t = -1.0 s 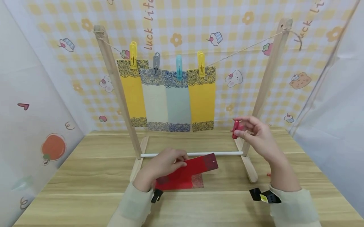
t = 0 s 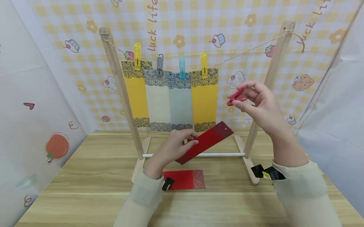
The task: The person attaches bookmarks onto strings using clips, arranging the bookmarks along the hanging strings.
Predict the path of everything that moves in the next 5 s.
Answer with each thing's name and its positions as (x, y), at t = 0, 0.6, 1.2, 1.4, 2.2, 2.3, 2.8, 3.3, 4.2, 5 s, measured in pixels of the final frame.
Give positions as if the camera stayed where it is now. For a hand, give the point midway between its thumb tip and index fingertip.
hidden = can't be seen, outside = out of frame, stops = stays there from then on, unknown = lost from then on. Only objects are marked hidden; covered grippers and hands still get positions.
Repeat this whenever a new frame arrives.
red bookmark: (205, 143) (213, 128) (220, 118) (222, 113) (223, 107) (223, 107) (226, 103) (226, 103) (227, 96) (227, 96)
red clothespin: (236, 97) (235, 78) (236, 58) (234, 53) (231, 52) (232, 55) (234, 62) (234, 64) (231, 59) (231, 59)
left hand: (198, 142) (203, 129) (210, 120) (212, 116) (213, 109) (213, 109) (215, 107) (216, 107) (212, 124) (201, 146)
right hand: (233, 95) (230, 74) (230, 53) (228, 46) (227, 42) (226, 45) (228, 54) (226, 58) (242, 54) (265, 110)

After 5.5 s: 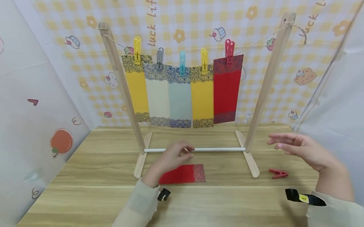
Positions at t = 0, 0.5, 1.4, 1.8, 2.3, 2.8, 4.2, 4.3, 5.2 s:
red bookmark: (178, 175) (178, 175) (179, 174) (180, 174) (180, 174) (180, 173) (182, 171) (183, 170) (196, 158)
red clothespin: (278, 173) (278, 173) (276, 172) (275, 172) (273, 166) (274, 163) (280, 155) (278, 153) (273, 134)
left hand: (192, 155) (185, 169) (179, 178) (179, 176) (178, 175) (177, 175) (179, 170) (181, 170) (194, 159)
right hand: (274, 141) (274, 161) (271, 172) (272, 174) (270, 170) (269, 165) (274, 149) (275, 150) (267, 136)

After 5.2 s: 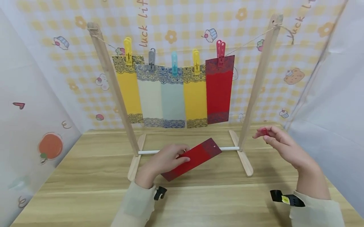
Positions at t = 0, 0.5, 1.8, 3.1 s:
red bookmark: (191, 159) (201, 145) (224, 117) (237, 97)
red clothespin: (264, 132) (256, 127) (255, 63) (251, 33)
left hand: (188, 160) (198, 146) (216, 123) (225, 103)
right hand: (259, 135) (253, 124) (257, 53) (253, 14)

